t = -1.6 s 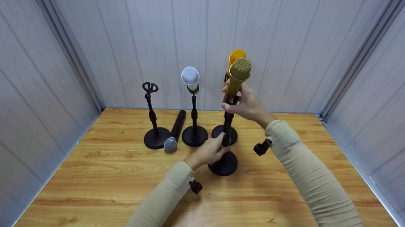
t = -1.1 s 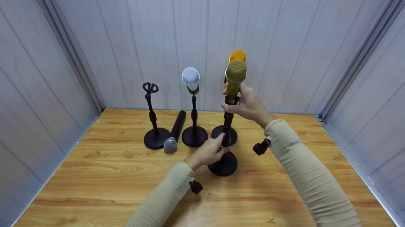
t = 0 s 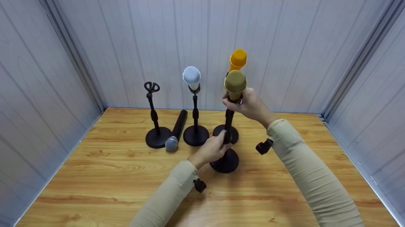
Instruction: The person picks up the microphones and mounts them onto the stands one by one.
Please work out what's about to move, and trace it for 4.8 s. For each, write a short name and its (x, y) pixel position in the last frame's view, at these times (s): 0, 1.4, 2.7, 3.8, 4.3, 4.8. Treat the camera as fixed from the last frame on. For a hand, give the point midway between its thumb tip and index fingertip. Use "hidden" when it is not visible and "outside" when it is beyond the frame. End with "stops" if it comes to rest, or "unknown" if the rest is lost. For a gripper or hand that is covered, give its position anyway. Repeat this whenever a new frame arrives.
gold microphone: (235, 88) (238, 87) (241, 87) (243, 86) (239, 88) (239, 88)
left hand: (229, 140) (228, 129) (231, 130) stops
right hand: (222, 98) (234, 142) (222, 161) (222, 156) stops

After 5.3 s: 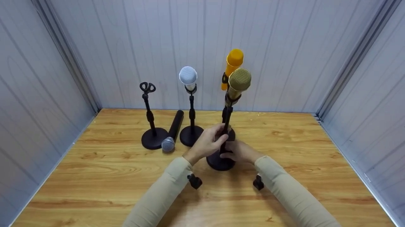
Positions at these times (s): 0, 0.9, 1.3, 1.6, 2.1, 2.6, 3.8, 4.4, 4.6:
gold microphone: (236, 88) (237, 88) (237, 87) (239, 88) (237, 91) (238, 93) stops

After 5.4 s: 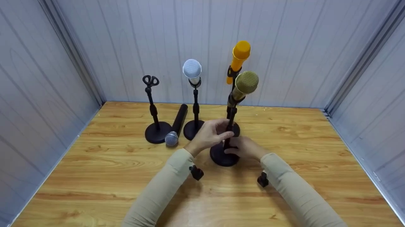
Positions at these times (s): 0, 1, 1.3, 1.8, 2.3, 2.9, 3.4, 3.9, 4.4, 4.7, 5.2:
gold microphone: (242, 90) (242, 91) (241, 91) (242, 91) (241, 89) (241, 89) (257, 89) (281, 85) (289, 80) (290, 77) (290, 76)
black microphone stand: (229, 129) (230, 130) (229, 130) (230, 129) (230, 129) (229, 129) (244, 129) (260, 125) (267, 120) (268, 117) (268, 115)
left hand: (233, 128) (233, 125) (232, 125) (232, 125) (221, 136) (217, 153) (230, 153) (246, 147) (253, 142) (254, 140) (254, 138)
right hand: (226, 150) (226, 150) (225, 149) (226, 150) (225, 151) (229, 153) (240, 152) (256, 148) (262, 142) (263, 139) (263, 137)

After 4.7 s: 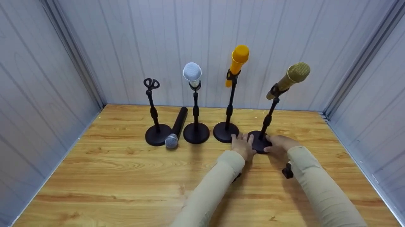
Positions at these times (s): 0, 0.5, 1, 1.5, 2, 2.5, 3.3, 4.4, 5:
black microphone with silver head: (177, 127) (177, 127) (177, 127) (177, 127) (177, 127) (177, 127) (177, 127) (176, 130) (176, 138)
left hand: (253, 142) (254, 140) (252, 140) (253, 146) (236, 140) (191, 128) (153, 126) (158, 129) (159, 129)
right hand: (262, 142) (262, 139) (262, 139) (264, 139) (256, 139) (229, 140) (182, 133) (171, 134) (168, 145)

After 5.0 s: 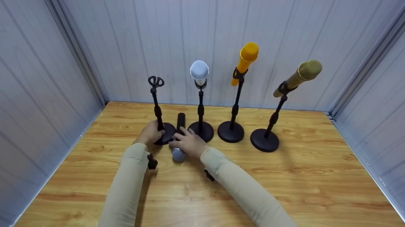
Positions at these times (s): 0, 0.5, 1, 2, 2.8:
black microphone with silver head: (180, 137) (181, 147) (188, 159) (220, 130) (253, 102)
black microphone stand: (158, 111) (158, 115) (159, 123) (188, 133) (225, 135)
left hand: (162, 128) (163, 131) (164, 139) (190, 149) (225, 145)
right hand: (172, 144) (174, 151) (184, 163) (212, 133) (246, 97)

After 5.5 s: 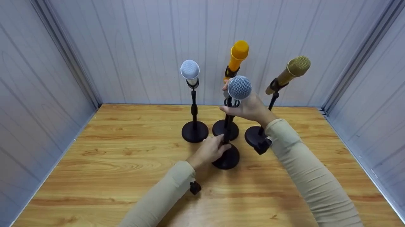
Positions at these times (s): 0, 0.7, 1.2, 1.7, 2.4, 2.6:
black microphone with silver head: (236, 92) (238, 88) (229, 86) (236, 93) (235, 100) (236, 96)

